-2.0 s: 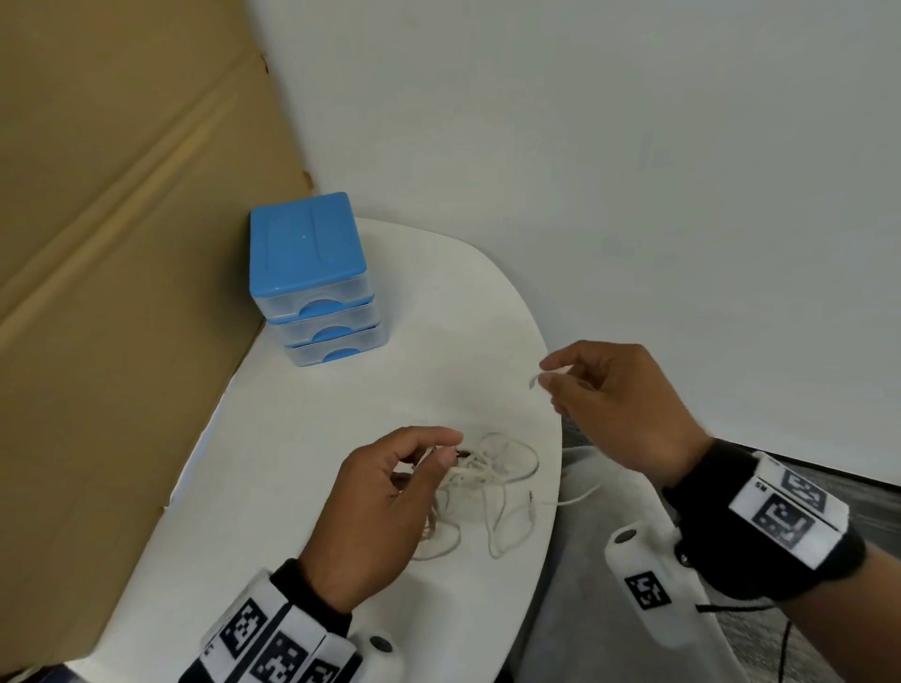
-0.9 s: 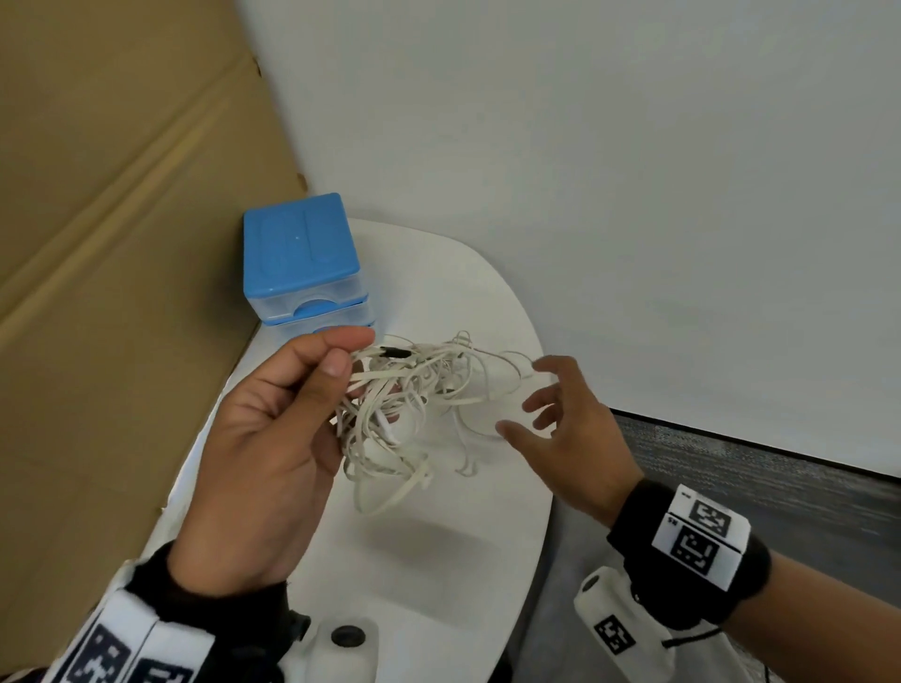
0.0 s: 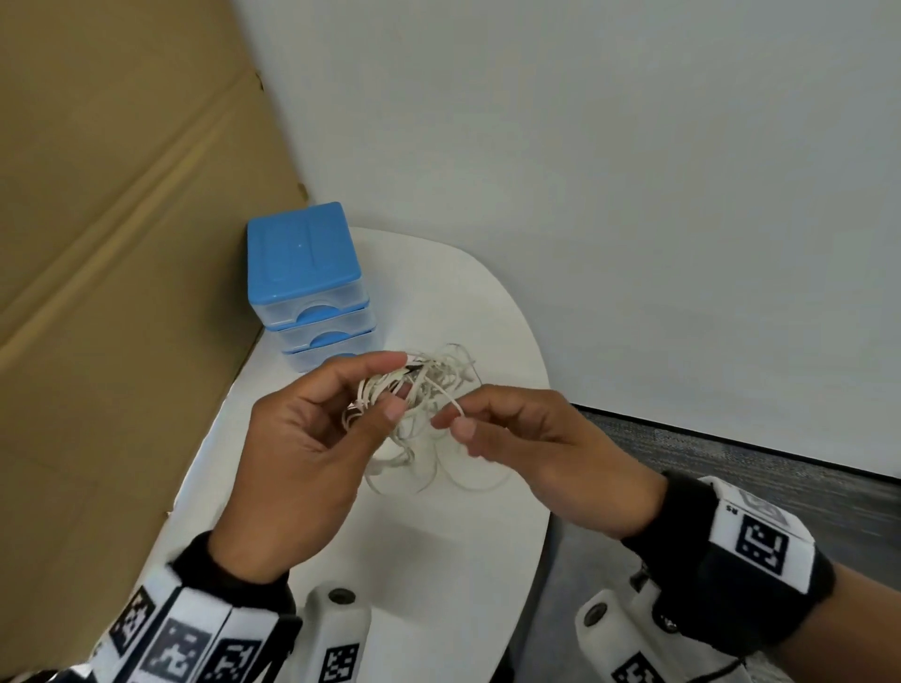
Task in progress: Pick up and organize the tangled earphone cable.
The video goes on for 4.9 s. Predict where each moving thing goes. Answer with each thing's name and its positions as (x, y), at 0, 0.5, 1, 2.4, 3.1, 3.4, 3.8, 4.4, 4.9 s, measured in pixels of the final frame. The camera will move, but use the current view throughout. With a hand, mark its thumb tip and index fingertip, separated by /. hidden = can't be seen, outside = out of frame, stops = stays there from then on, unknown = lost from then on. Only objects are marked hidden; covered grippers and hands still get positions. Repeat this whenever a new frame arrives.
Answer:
tangled white earphone cable: (418, 401) (454, 466) (438, 464) (458, 453) (446, 440) (473, 457) (437, 429) (459, 442) (463, 455)
left hand: (400, 405)/(411, 361) (446, 449)/(444, 447) (431, 442)/(425, 454) (452, 440)/(464, 419) (450, 447)/(430, 452) (458, 459)/(444, 462) (432, 442)/(422, 449) (446, 455)/(434, 458) (453, 460)/(443, 462)
right hand: (458, 429)/(444, 431) (471, 407)/(471, 417) (455, 450)/(471, 464) (483, 408)/(477, 414) (500, 377)/(502, 395) (492, 399)/(509, 421) (489, 401)/(501, 416) (569, 292)/(570, 308) (482, 415)/(461, 404)

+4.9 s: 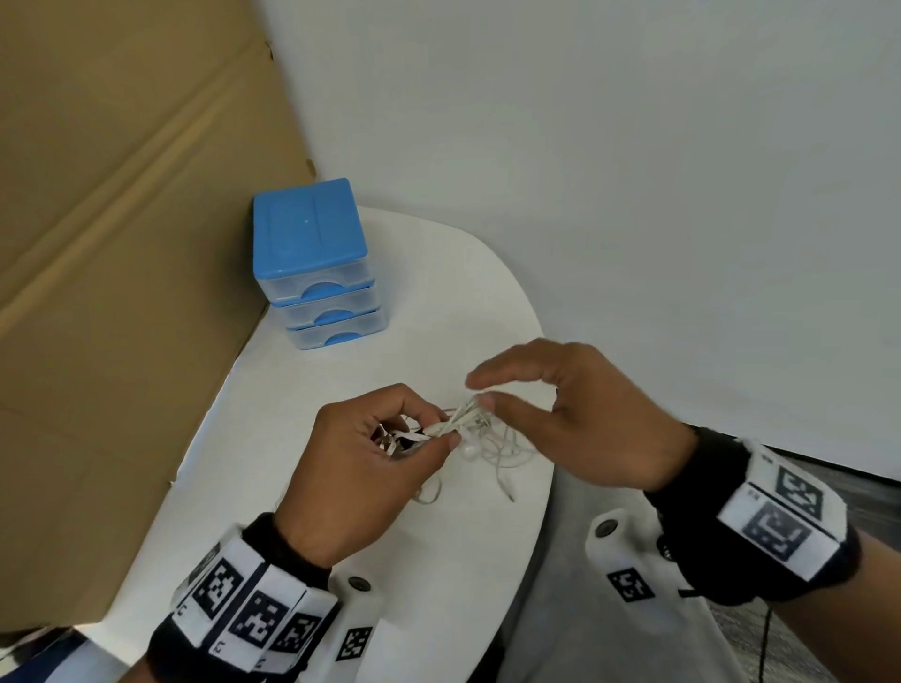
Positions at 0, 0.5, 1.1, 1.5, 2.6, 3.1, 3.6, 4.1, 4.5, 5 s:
tangled white earphone cable: (465, 434) (442, 426) (459, 439) (446, 429) (417, 397) (428, 404) (425, 413) (431, 425) stops
left hand: (454, 438)/(445, 440) (439, 423)/(425, 424) (447, 423)/(433, 425) (425, 404)/(412, 414) (407, 381)/(391, 385) (416, 382)/(412, 386) (408, 379)/(406, 381) (440, 389)/(433, 396) (431, 390)/(444, 382) (437, 397)/(450, 369)
right hand: (485, 395)/(465, 383) (613, 272)/(606, 275) (488, 389)/(462, 381) (520, 338)/(516, 350) (471, 414)/(468, 426) (468, 413)/(459, 389) (457, 427)/(447, 433) (489, 370)/(500, 386) (466, 385)/(468, 371) (474, 370)/(487, 395)

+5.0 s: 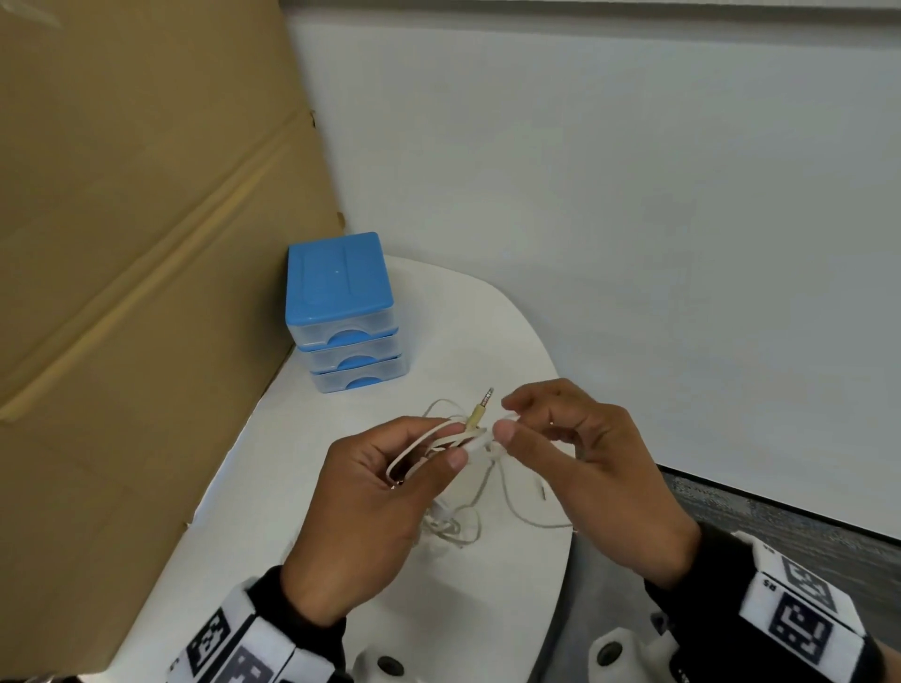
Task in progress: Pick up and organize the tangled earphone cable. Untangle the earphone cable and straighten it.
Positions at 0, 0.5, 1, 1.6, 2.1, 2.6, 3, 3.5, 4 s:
tangled white earphone cable: (453, 479) (466, 501) (455, 521) (422, 536) (375, 513) (329, 506) (373, 498) (459, 524) (438, 487)
left hand: (461, 454)/(474, 428) (480, 468)/(483, 437) (462, 464)/(476, 450) (431, 459)/(440, 457) (388, 437)/(386, 415) (335, 434)/(333, 409) (395, 426)/(402, 421) (474, 480)/(484, 430) (367, 460)/(369, 442)
right hand: (497, 429)/(510, 455) (490, 465)/(485, 462) (507, 434)/(508, 442) (584, 398)/(567, 373) (625, 399)/(646, 386) (711, 290)/(687, 311) (565, 427)/(566, 416) (457, 470)/(475, 499) (649, 294)/(631, 303)

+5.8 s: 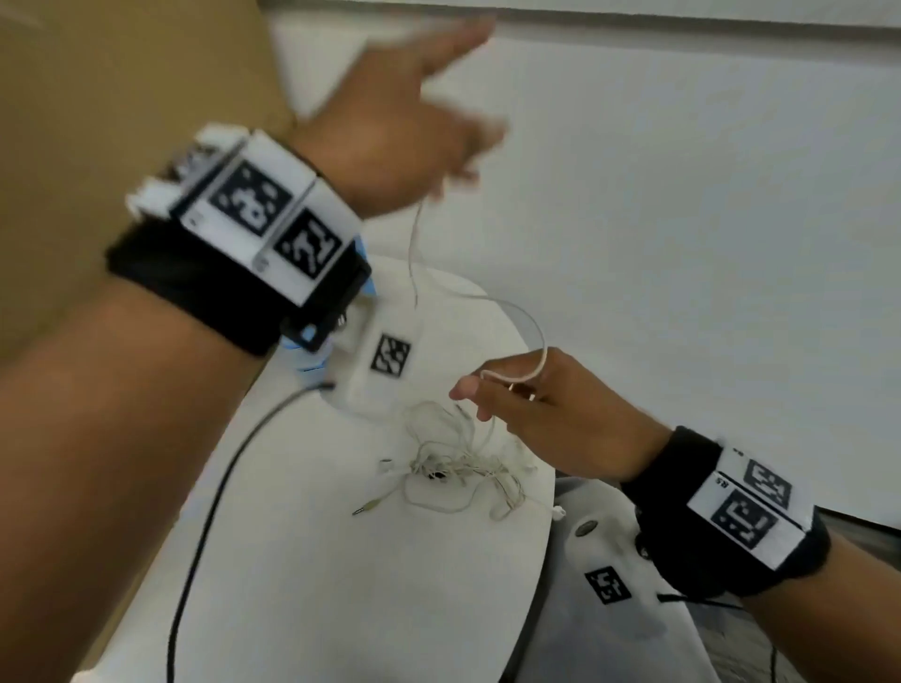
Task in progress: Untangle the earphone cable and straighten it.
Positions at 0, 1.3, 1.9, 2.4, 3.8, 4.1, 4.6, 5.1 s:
tangled white earphone cable: hidden (436, 489) (429, 521) (453, 518) (447, 520) (442, 516) (432, 510) (440, 501)

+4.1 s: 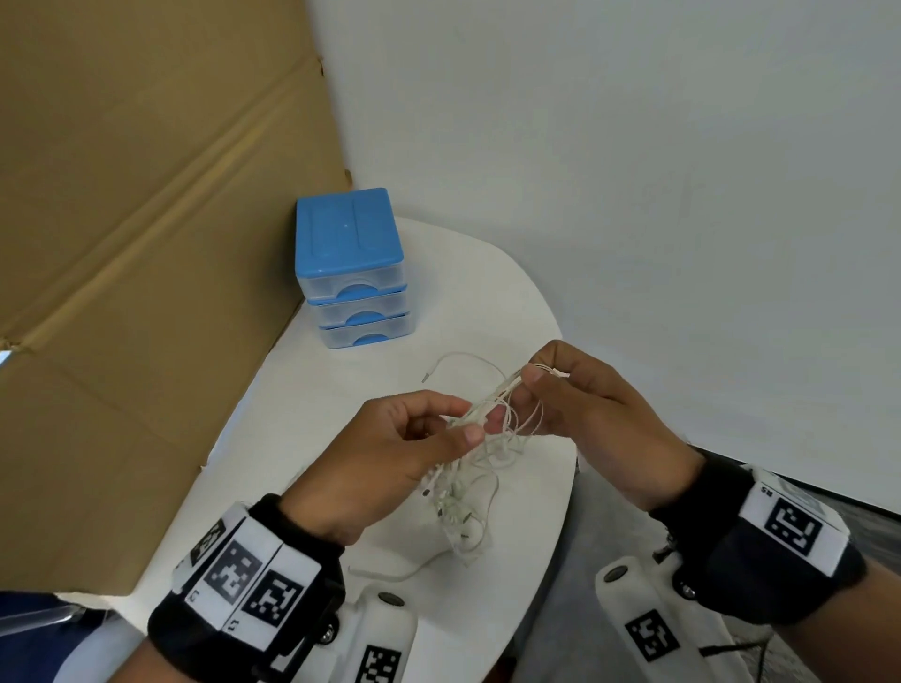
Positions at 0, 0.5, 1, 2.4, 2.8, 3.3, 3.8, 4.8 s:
tangled white earphone cable: (469, 472) (459, 465) (468, 457) (535, 468) (501, 483) (490, 469) (462, 400) (509, 400)
left hand: (482, 429)/(482, 414) (462, 398)/(482, 380) (468, 410)/(470, 396) (505, 444)/(524, 431) (518, 458)/(501, 466) (467, 444)/(496, 456) (389, 394)/(408, 419) (470, 366)/(441, 299)
right hand: (525, 371)/(523, 391) (500, 402)/(513, 408) (499, 402)/(511, 427) (545, 339)/(551, 361) (510, 406)/(517, 428) (539, 345)/(548, 384) (519, 235)/(518, 271) (496, 255)/(497, 295)

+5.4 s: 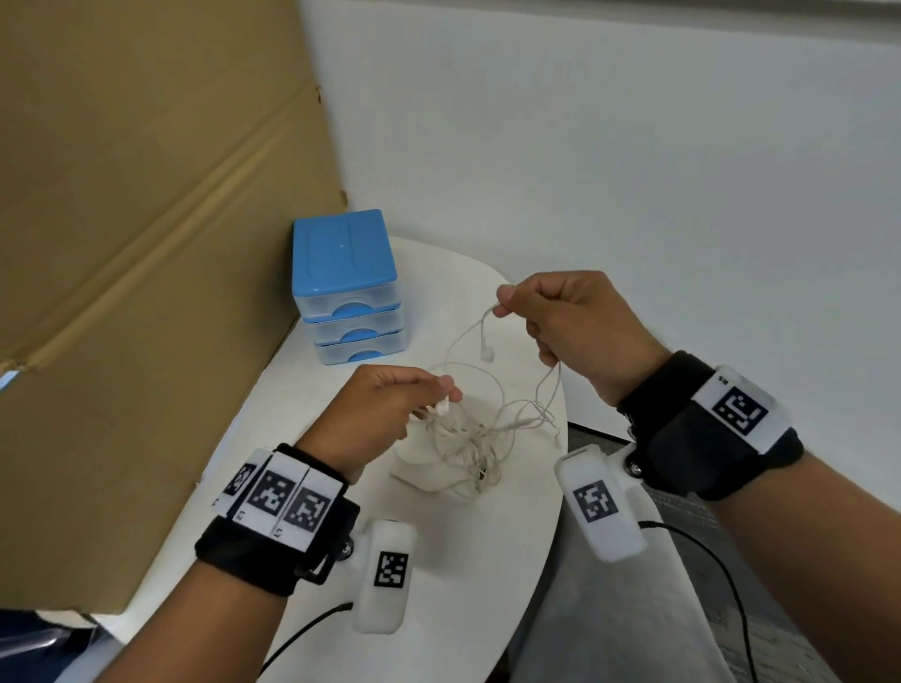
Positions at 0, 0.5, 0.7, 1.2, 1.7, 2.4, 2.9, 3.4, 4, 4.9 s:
tangled white earphone cable: (472, 439) (474, 436) (466, 440) (466, 433) (463, 434) (457, 428) (459, 389) (450, 416) (450, 424) (460, 425)
left hand: (449, 375)/(463, 394) (435, 376)/(442, 383) (434, 372)/(435, 384) (424, 358)/(430, 360) (405, 361)/(410, 379) (347, 140)/(363, 216) (407, 273)/(389, 275) (447, 283)/(446, 262) (441, 266)/(449, 279) (459, 262)/(476, 281)
right hand: (500, 287)/(497, 321) (488, 310)/(487, 341) (489, 312)/(488, 343) (495, 313)/(492, 343) (489, 320)/(490, 350) (455, 351)/(465, 375) (460, 194)/(478, 240) (433, 191)/(440, 227) (463, 223)/(461, 260) (503, 267)/(505, 268)

